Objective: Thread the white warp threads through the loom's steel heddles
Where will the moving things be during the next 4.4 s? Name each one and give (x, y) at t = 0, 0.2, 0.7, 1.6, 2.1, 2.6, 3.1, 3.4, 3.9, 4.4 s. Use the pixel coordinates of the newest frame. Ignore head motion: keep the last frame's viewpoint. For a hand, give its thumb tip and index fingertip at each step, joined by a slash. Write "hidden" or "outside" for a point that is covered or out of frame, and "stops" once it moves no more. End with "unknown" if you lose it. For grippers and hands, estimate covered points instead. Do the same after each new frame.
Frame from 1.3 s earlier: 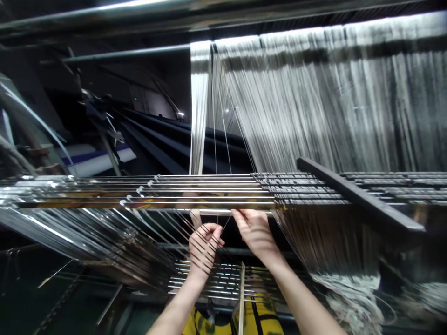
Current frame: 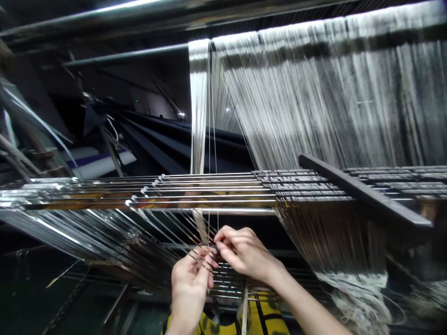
few white warp threads: (215, 177) (216, 181) (217, 182) (217, 171) (222, 173) (225, 172) (220, 175) (220, 175) (220, 177) (214, 176)
left hand: (213, 254)/(214, 254) (209, 254)/(208, 246) (211, 259)/(217, 266) (198, 215)/(202, 208) (211, 217)/(209, 209) (220, 241)/(218, 243) (214, 273)/(209, 276) (210, 267)/(209, 265) (204, 268)/(207, 271) (213, 283)/(215, 287)
right hand: (220, 245)/(215, 247) (223, 247)/(213, 248) (229, 243)/(217, 237) (211, 206)/(216, 221) (227, 211)/(220, 210) (237, 225)/(227, 219) (220, 254)/(212, 253) (225, 259)/(213, 255) (221, 266)/(210, 263) (220, 271)/(213, 269)

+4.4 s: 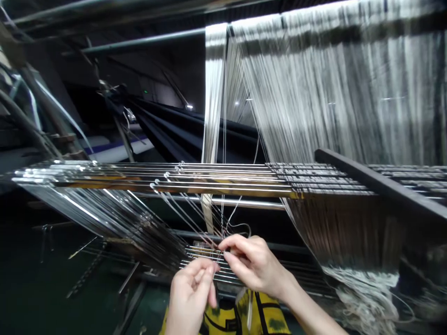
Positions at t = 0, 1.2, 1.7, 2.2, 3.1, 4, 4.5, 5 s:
flat wooden stick: (250, 308) (250, 308) (250, 334) outside (251, 285) stops
small bunch of steel heddles: (196, 225) (199, 225) (210, 226) (218, 226) hidden hidden hidden hidden
few white warp threads: (225, 167) (224, 169) (235, 181) (243, 191) hidden hidden hidden hidden
left hand: (220, 267)/(222, 271) (221, 281)/(228, 295) unknown
right hand: (228, 256)/(221, 254) (232, 264)/(225, 261) unknown

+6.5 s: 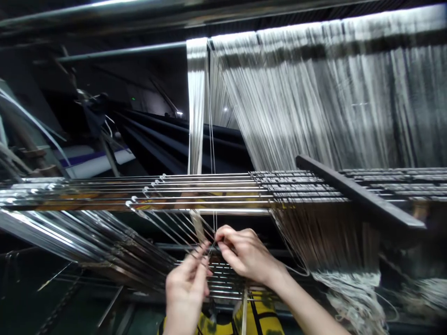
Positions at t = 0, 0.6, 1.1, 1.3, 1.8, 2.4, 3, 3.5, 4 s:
few white warp threads: (214, 172) (215, 176) (222, 168) (220, 167) (215, 167) (221, 176) stops
left hand: (211, 257)/(211, 249) (211, 261)/(219, 270) (200, 215)/(202, 212) (197, 217)/(201, 210) (195, 215)/(200, 209) (211, 252)/(208, 257) (214, 277)/(208, 278) (206, 267)/(205, 265) (202, 271)/(207, 279)
right hand: (223, 245)/(215, 245) (225, 242)/(215, 237) (230, 242)/(218, 244) (206, 206)/(209, 221) (203, 206)/(209, 223) (231, 237)/(220, 234) (220, 259)/(215, 257) (221, 258)/(209, 254) (220, 265)/(209, 262)

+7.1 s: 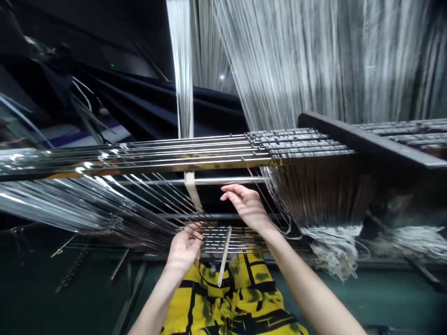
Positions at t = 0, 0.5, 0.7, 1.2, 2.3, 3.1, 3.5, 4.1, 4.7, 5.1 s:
small bunch of steel heddles: (152, 200) (151, 199) (152, 196) (159, 199) (175, 202) stops
few white warp threads: hidden hidden hidden hidden hidden (207, 134) (216, 135) (204, 139) stops
left hand: (206, 236)/(205, 224) (217, 229)/(218, 230) (223, 233)/(222, 227) (224, 231)/(225, 228) (185, 177)/(190, 187) (185, 182)/(190, 184) (214, 193)/(209, 181) (208, 211)/(203, 207) (208, 213)/(207, 216) (207, 221)/(207, 220)
right hand: (226, 193)/(219, 190) (246, 201)/(240, 203) (254, 202)/(247, 207) (250, 203)/(244, 204) (202, 176)/(202, 192) (203, 177)/(210, 198) (220, 177)/(219, 187) (217, 201)/(212, 203) (217, 210)/(208, 210) (219, 212)/(208, 209)

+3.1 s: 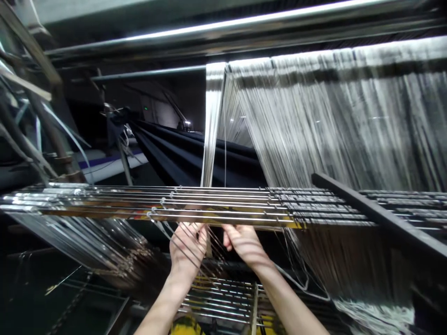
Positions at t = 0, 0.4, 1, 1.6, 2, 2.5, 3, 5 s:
few white warp threads: (226, 179) (233, 179) (223, 183) (225, 185) (226, 184) (225, 185) (222, 188) (232, 179)
left hand: (201, 223)/(204, 224) (229, 238)/(224, 223) (223, 260)/(218, 254) (223, 263)/(221, 266) (222, 273)/(220, 270) (221, 285)/(228, 279) (210, 282)/(216, 288) (205, 227)/(211, 218)
right hand: (219, 220)/(225, 244) (236, 221)/(233, 231) (233, 250)/(228, 250) (233, 261)/(224, 259) (236, 264)/(225, 259) (228, 267)/(225, 268) (224, 265)/(219, 266) (221, 220)/(217, 229)

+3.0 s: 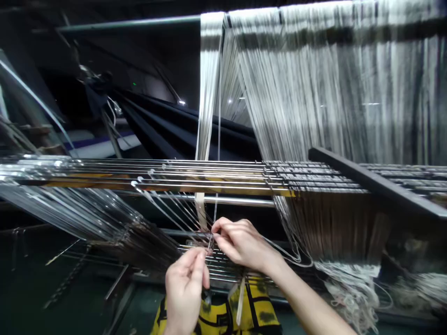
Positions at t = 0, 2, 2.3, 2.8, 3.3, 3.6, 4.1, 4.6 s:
few white warp threads: (219, 166) (229, 157) (226, 157) (228, 159) (229, 157) (226, 157) (231, 160) (225, 168)
left hand: (205, 250)/(211, 256) (201, 204)/(207, 196) (197, 198)/(200, 195) (197, 204)/(205, 196) (202, 201)/(204, 195) (203, 201)/(202, 198) (220, 215)/(210, 194) (207, 243)/(205, 248)
right hand: (218, 237)/(214, 237) (216, 197)/(213, 205) (213, 196)/(215, 210) (221, 195)/(222, 207) (229, 197)/(222, 196) (226, 197)/(219, 199) (230, 196)/(227, 204) (233, 241)/(222, 236)

